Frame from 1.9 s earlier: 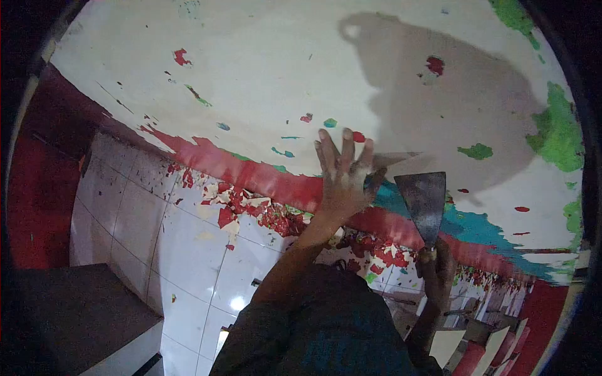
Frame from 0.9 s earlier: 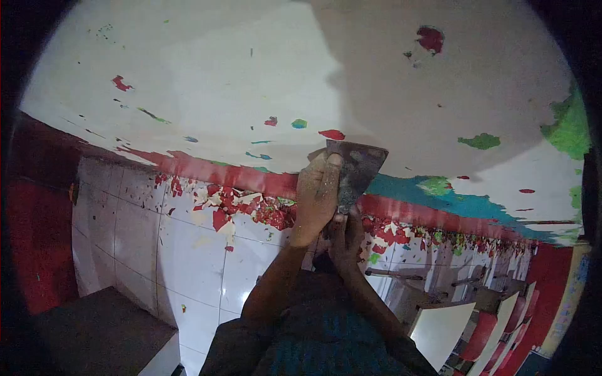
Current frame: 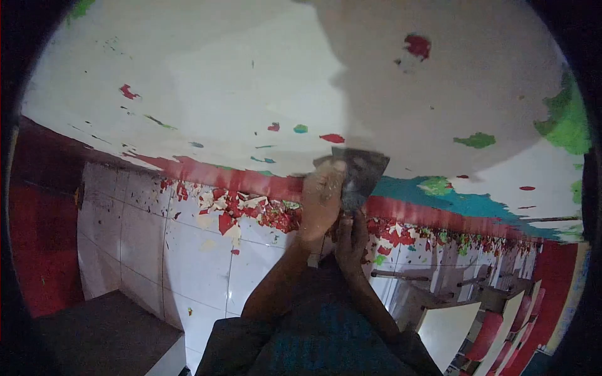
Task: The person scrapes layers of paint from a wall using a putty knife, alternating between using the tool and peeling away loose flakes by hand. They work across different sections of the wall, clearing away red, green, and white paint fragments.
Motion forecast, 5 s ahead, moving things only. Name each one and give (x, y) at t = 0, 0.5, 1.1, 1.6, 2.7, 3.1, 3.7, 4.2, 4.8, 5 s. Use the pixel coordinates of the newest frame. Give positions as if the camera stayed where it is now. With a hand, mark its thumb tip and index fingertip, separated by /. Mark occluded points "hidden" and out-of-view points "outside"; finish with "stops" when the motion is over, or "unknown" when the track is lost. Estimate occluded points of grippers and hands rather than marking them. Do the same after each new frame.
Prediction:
metal putty knife: (357, 182) (373, 193) (385, 160) (381, 154) (398, 152) (382, 149) (387, 143) (377, 148) (382, 158) (378, 161)
left hand: (337, 162)/(345, 171) (355, 174)/(365, 182) (298, 156)/(281, 138) unknown
right hand: (346, 217)/(341, 212) (364, 222)/(359, 210) (414, 190)/(411, 176) (415, 190)/(414, 172) (424, 192)/(428, 171) (425, 190)/(426, 173) (422, 191)/(418, 156) (428, 194)/(426, 171) (403, 195)/(407, 185) (397, 193)/(400, 179)

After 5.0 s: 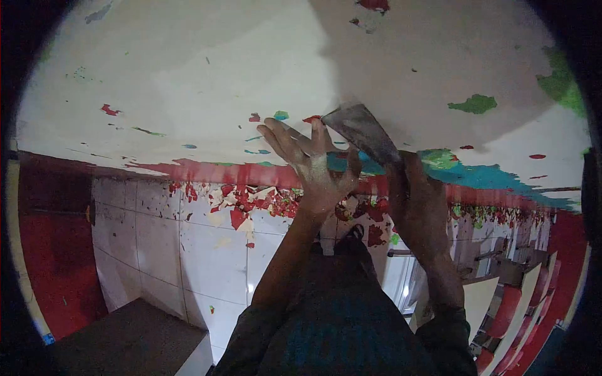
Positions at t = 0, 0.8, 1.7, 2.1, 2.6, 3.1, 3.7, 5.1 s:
metal putty knife: (369, 139) (355, 157) (367, 148) (365, 150) (360, 151) (359, 152) (364, 152) (364, 162)
left hand: (355, 150)/(318, 118) (343, 156)/(311, 129) (329, 143)/(307, 118) (335, 147)/(305, 117) (330, 141)/(322, 121) (319, 155)/(306, 131) (334, 148)/(311, 122) (330, 153)/(311, 130)
right hand: (394, 172)/(396, 157) (374, 189)/(376, 170) (371, 176)/(378, 159) (369, 177)/(376, 163) (360, 174)/(374, 155) (350, 164)/(363, 153) (354, 165)/(367, 156) (357, 176)/(370, 159)

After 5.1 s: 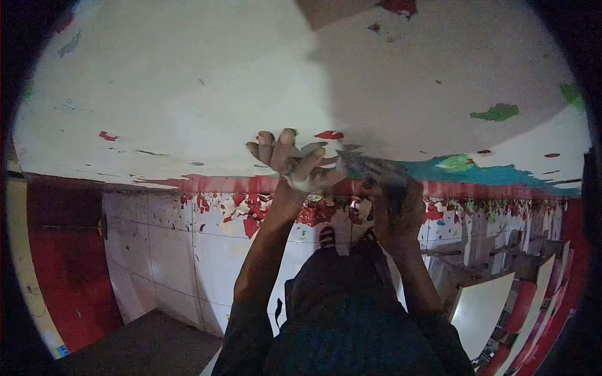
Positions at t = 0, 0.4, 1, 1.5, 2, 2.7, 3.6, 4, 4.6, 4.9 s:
metal putty knife: (381, 175) (379, 159) (377, 160) (373, 163) (368, 171) (371, 157) (377, 162) (402, 143) (419, 140) (422, 141)
left hand: (345, 166)/(324, 145) (351, 165)/(334, 147) (344, 158)/(326, 149) (337, 150)/(317, 147) (334, 144)/(309, 146) (340, 151)/(322, 148) (342, 159)/(322, 153) (330, 147)/(331, 139) (311, 158)/(317, 141) (320, 153)/(316, 141)
right hand: (375, 189)/(387, 170) (375, 176)/(381, 161) (371, 175)/(381, 156) (366, 178)/(378, 162) (356, 190)/(371, 165) (372, 175)/(376, 158) (389, 178)/(385, 158) (412, 164)/(411, 149) (413, 163)/(419, 134) (415, 164)/(425, 136)

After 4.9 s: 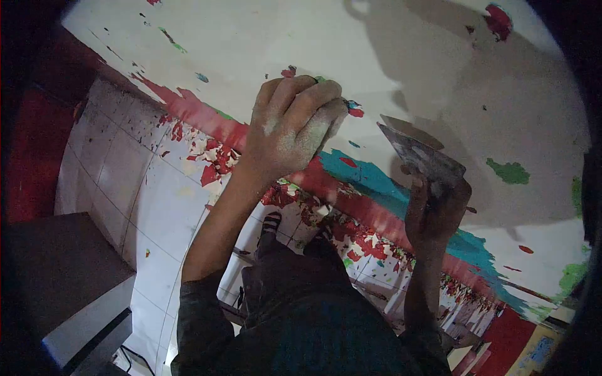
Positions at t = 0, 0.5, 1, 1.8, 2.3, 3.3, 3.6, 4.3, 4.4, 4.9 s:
left hand: (333, 119)/(338, 105) (336, 122)/(347, 101) (319, 120)/(338, 104) (342, 123)/(332, 100) (349, 125)/(346, 113) (358, 121)/(354, 113) (359, 126)/(357, 116) (363, 129)/(353, 116) (361, 126)/(351, 115) (359, 119)/(356, 114)

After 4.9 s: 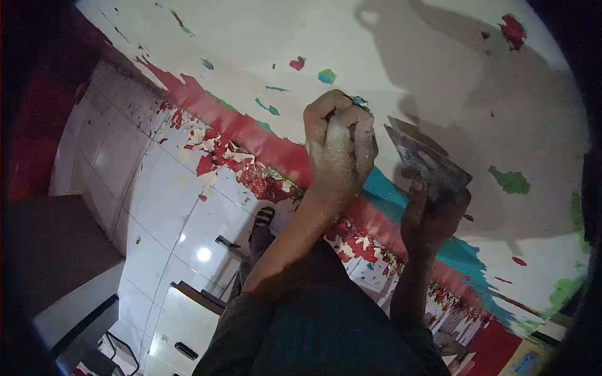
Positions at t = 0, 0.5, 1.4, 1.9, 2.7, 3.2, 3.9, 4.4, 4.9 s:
metal putty knife: (433, 167) (430, 170) (405, 159) (402, 152) (385, 135) (396, 149) (399, 167) (383, 190) (360, 209)
left hand: (364, 116)/(361, 111) (354, 122)/(362, 110) (339, 137)/(334, 128) (341, 119)/(339, 100) (340, 103)/(320, 94) (353, 131)/(342, 101) (347, 140)/(344, 135) (317, 172)/(315, 156) (285, 159)/(287, 161)
right hand: (413, 180)/(433, 164) (414, 180)/(430, 164) (395, 177)/(417, 162) (392, 171)/(410, 160) (391, 161)/(392, 140) (390, 168)/(406, 152) (394, 185)/(406, 171) (376, 213)/(392, 198) (348, 233)/(364, 214)

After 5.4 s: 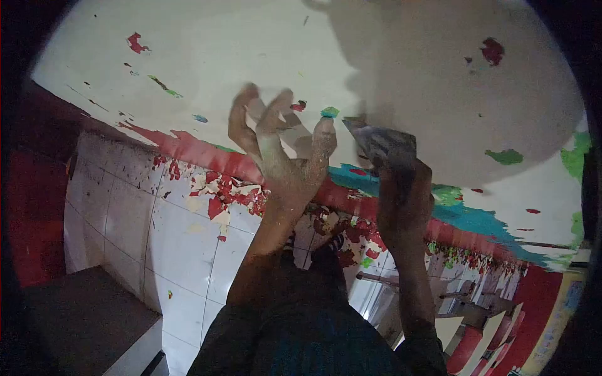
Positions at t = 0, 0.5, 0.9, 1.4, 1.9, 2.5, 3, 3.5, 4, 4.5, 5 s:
metal putty knife: (388, 150) (384, 146) (388, 144) (384, 141) (388, 142) (387, 125) (391, 125) (380, 132) (362, 128) (378, 141) (366, 135)
left hand: (325, 121)/(284, 90) (330, 119)/(265, 78) (315, 121)/(274, 80) (323, 119)/(273, 76) (319, 121)/(270, 78) (316, 123)/(269, 81) (317, 124)/(274, 80) (316, 128)/(271, 84) (309, 132)/(269, 88) unknown
right hand: (382, 174)/(398, 154) (375, 171)/(393, 152) (378, 167)/(393, 148) (384, 165)/(399, 148) (387, 165)/(395, 147) (404, 166)/(398, 130) (416, 160)/(418, 131) (396, 165)/(405, 152) (383, 162)/(393, 153) (384, 167)/(395, 160) (372, 165)/(385, 157)

